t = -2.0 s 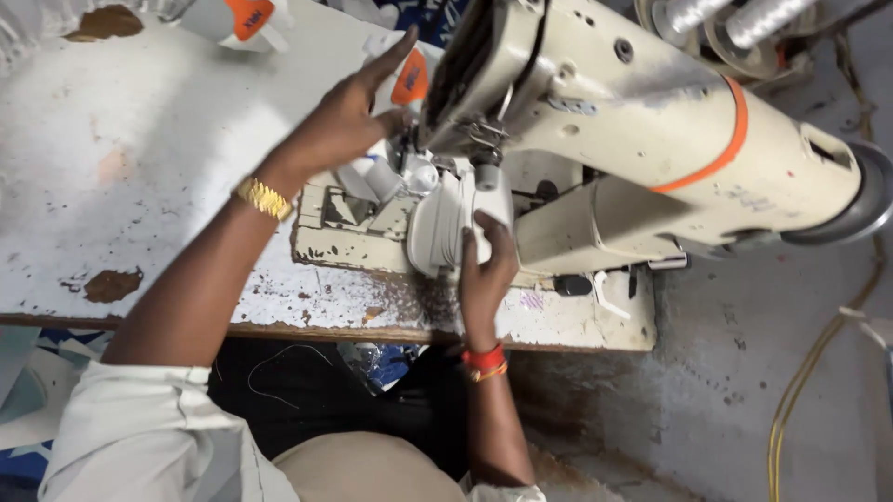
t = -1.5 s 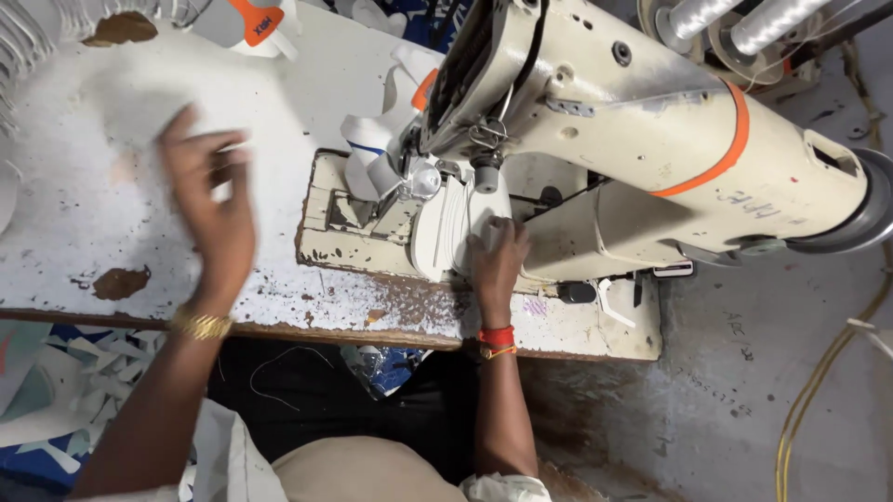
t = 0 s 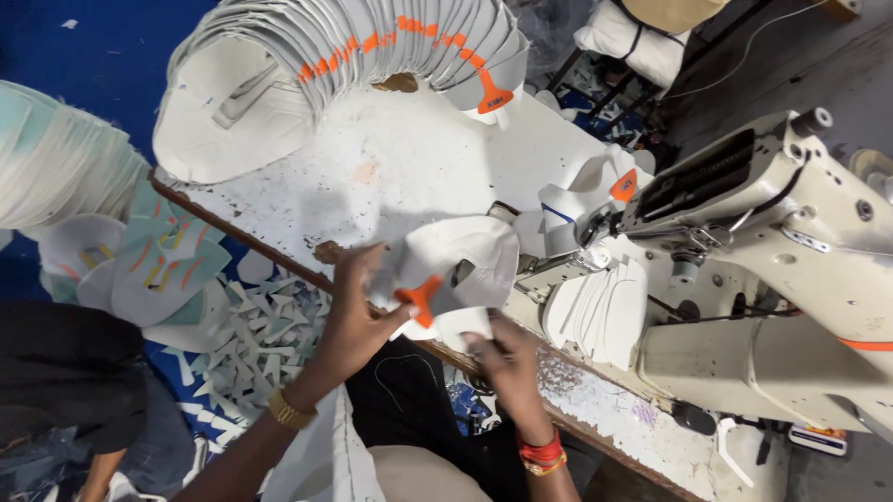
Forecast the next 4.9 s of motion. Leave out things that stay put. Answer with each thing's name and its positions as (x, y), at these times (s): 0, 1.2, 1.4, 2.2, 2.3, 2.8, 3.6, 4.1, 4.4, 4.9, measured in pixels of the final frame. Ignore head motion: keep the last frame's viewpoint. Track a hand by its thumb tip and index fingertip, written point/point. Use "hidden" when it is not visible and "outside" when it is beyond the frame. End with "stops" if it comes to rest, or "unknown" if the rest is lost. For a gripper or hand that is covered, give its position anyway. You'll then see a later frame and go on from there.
grey and white shoe upper with orange heel tab: (446, 273) (484, 297) (479, 303) (542, 266) (539, 263) (553, 242) (558, 232) (551, 261) (552, 258) (550, 228)
white oval heel stiffener: (463, 328) (553, 258) (550, 263) hidden hidden hidden hidden hidden hidden hidden
left hand: (411, 314)/(408, 287) (500, 289)/(508, 264) (498, 268)/(516, 263) (591, 245)/(591, 230) (587, 243)/(587, 225) (596, 218)/(605, 206) (566, 231)/(564, 206) (583, 302)/(597, 228) (571, 293)/(583, 234) (567, 248)/(574, 198)
right hand: (468, 339)/(466, 333) (503, 334)/(535, 281) (500, 347)/(530, 294) (563, 301)/(598, 272) (560, 298)/(594, 272) (659, 282)/(662, 274) (647, 288)/(660, 274) (550, 339)/(561, 331) (541, 339)/(552, 331) (553, 292)/(564, 281)

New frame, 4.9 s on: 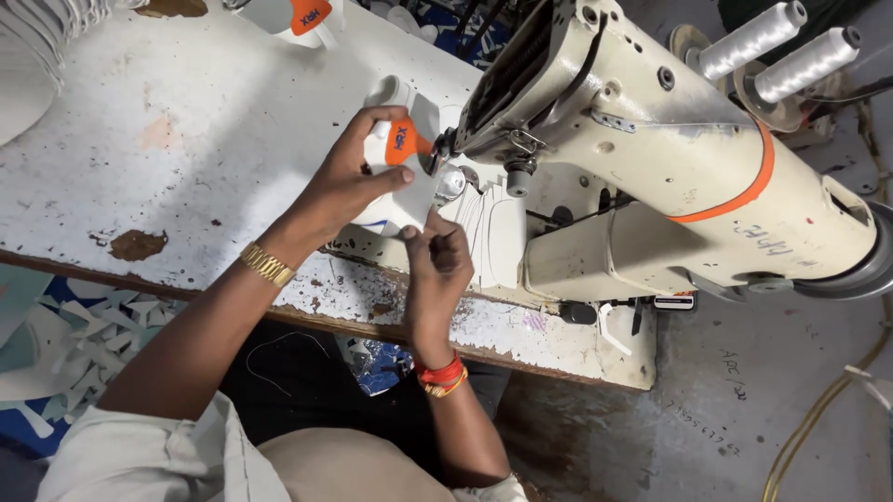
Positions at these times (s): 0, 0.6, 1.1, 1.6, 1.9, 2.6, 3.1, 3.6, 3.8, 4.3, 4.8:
grey and white shoe upper with orange heel tab: (400, 160) (424, 129) stops
grey and white shoe upper with orange heel tab: (22, 91) hidden hidden hidden outside (185, 162) (308, 256) (359, 255) (349, 254) (365, 265) (430, 230)
white oval heel stiffener: hidden hidden (521, 220) (509, 229) (515, 237) (299, 336) (350, 312) (390, 225) (378, 209) (394, 209) hidden
left hand: (411, 180)/(408, 122) (456, 117)/(448, 30) (374, 90)/(350, 43) outside outside (262, 260)/(259, 271) (265, 280)/(288, 255) (334, 259)/(345, 229) (332, 249)/(343, 219) (350, 232)/(369, 213) (440, 203)/(441, 182)
right hand: (412, 230)/(421, 216) (465, 229)/(471, 212) (500, 240)/(521, 228) (502, 249)/(533, 233) (521, 251)/(526, 249) (336, 342)/(338, 339) (366, 315)/(356, 315) (411, 264)/(417, 222) (389, 280)/(388, 233) (371, 305)/(395, 240) (440, 270)/(459, 217)

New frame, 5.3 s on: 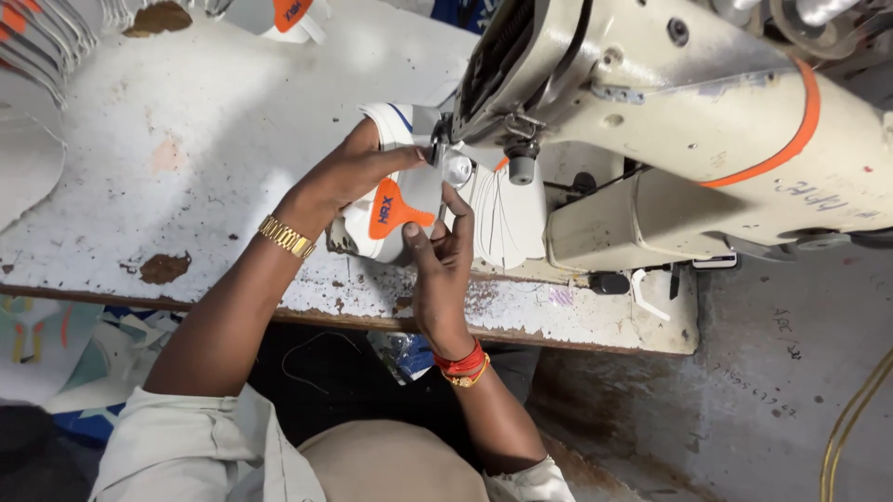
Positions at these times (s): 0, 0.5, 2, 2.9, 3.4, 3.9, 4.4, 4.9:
grey and white shoe upper with orange heel tab: (398, 188) (397, 171) (383, 184) (401, 99) (411, 119) stops
grey and white shoe upper with orange heel tab: (28, 160) (28, 160) (28, 160) hidden hidden outside (289, 231) (316, 252)
white oval heel stiffener: hidden hidden hidden hidden (514, 190) (481, 277) (290, 356) (343, 323)
left hand: (421, 158)/(426, 134) (417, 140)/(417, 117) (391, 219)/(390, 157) (428, 102)/(420, 0) (283, 80)/(249, 52) outside (267, 326)/(280, 318) (269, 260)/(294, 241)
right hand: (408, 227)/(439, 185) (499, 163)/(504, 139) (383, 275)/(397, 253) (455, 203)/(454, 193) (504, 207)/(534, 186) (496, 282)/(499, 268) (329, 348)/(326, 341) (365, 324)/(361, 321)

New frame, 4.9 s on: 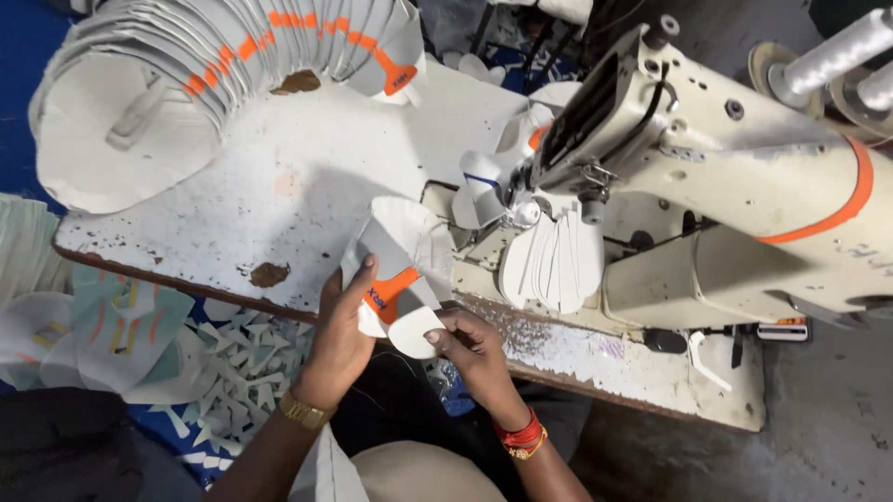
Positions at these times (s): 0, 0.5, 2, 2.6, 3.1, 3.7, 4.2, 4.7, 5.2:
grey and white shoe upper with orange heel tab: (398, 268) (420, 273) (478, 234) (475, 212) (475, 200) (476, 203) (476, 224) (466, 216) (460, 176)
white oval heel stiffener: (416, 332) (448, 244) hidden hidden hidden hidden hidden hidden hidden
left hand: (368, 266)/(386, 255) (404, 279)/(410, 251) (501, 208)/(500, 190) (496, 183)/(499, 169) (496, 172)/(499, 156) (480, 228)/(453, 170) (500, 258)/(487, 194) (471, 245)/(468, 191) (474, 180)/(465, 135)
right hand: (435, 335)/(431, 333) (466, 282)/(469, 247) (485, 269)/(513, 225) (520, 241)/(527, 225) (606, 140)/(621, 130) (553, 240)/(549, 227) (492, 292)/(491, 280) (465, 296)/(472, 279) (481, 228)/(483, 216)

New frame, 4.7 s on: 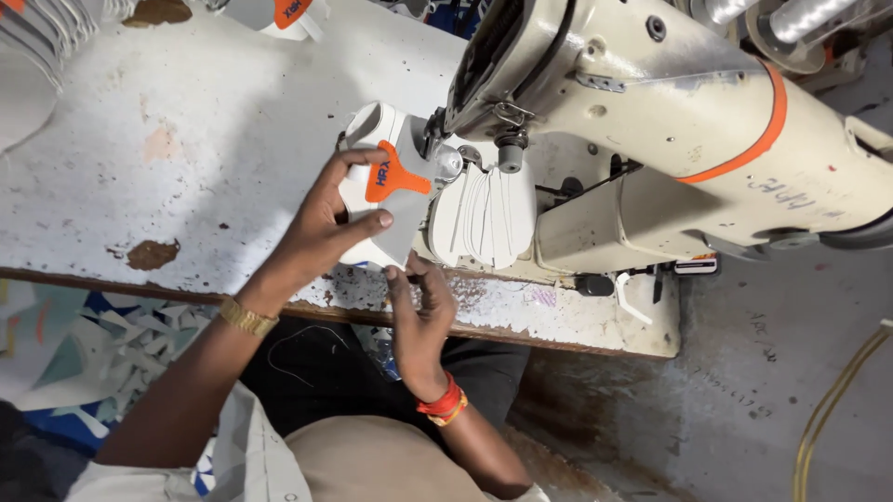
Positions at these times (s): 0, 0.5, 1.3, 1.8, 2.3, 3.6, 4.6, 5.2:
grey and white shoe upper with orange heel tab: (388, 184) (380, 139) (423, 103) (418, 114) stops
grey and white shoe upper with orange heel tab: (25, 100) (25, 100) hidden hidden (6, 48) (304, 233) (339, 252) (340, 252)
white oval heel stiffener: hidden hidden (528, 187) (510, 197) (525, 195) (295, 344) (365, 218) (372, 196)
left hand: (389, 218)/(383, 157) (392, 144)/(378, 90) (454, 83)/outside (84, 113)/(63, 96) outside (286, 307)/(292, 296) (319, 256)/(328, 229) (332, 255)/(339, 227)
right hand: (392, 273)/(399, 254) (403, 198)/(407, 184) (524, 193)/(543, 181) (491, 192)/(524, 178) (509, 206)/(516, 192) (322, 341)/(318, 331) (385, 253)/(386, 212) (353, 297)/(369, 225)

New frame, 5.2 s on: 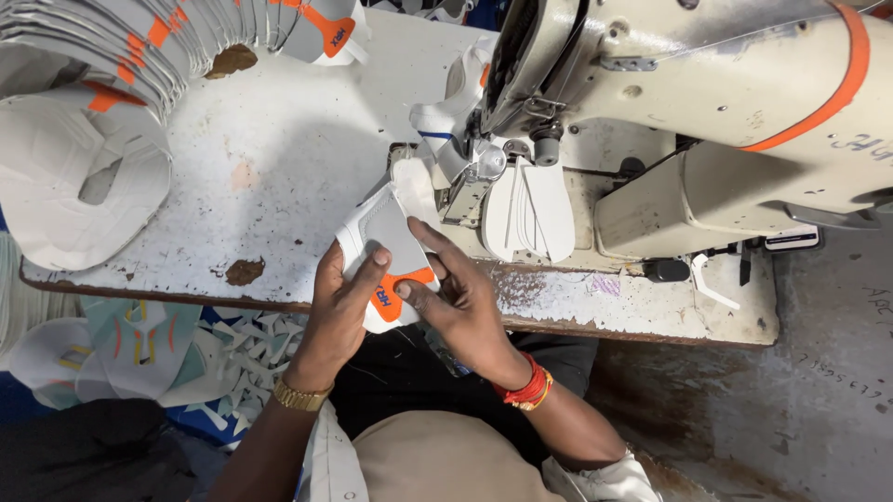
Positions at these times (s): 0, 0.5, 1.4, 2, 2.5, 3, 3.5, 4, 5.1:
grey and white shoe upper with orange heel tab: (386, 251) (437, 237) (450, 185) (453, 183) (450, 171) (450, 189) (443, 188) (450, 140) (462, 111)
left hand: (380, 254)/(387, 228) (452, 197)/(456, 182) (470, 153)/(473, 144) (467, 134)/(477, 106) (452, 177)/(440, 150) (483, 228)/(454, 144) (451, 216)/(434, 143) (458, 142)/(441, 84) (182, 140)/(142, 126)
right hand: (401, 294)/(414, 224) (469, 267)/(484, 209) (460, 217)/(487, 185) (568, 120)/(573, 106) (543, 192)/(535, 186) (483, 269)/(491, 252) (449, 272)/(465, 249) (465, 201)/(477, 179) (573, 211)/(585, 189)

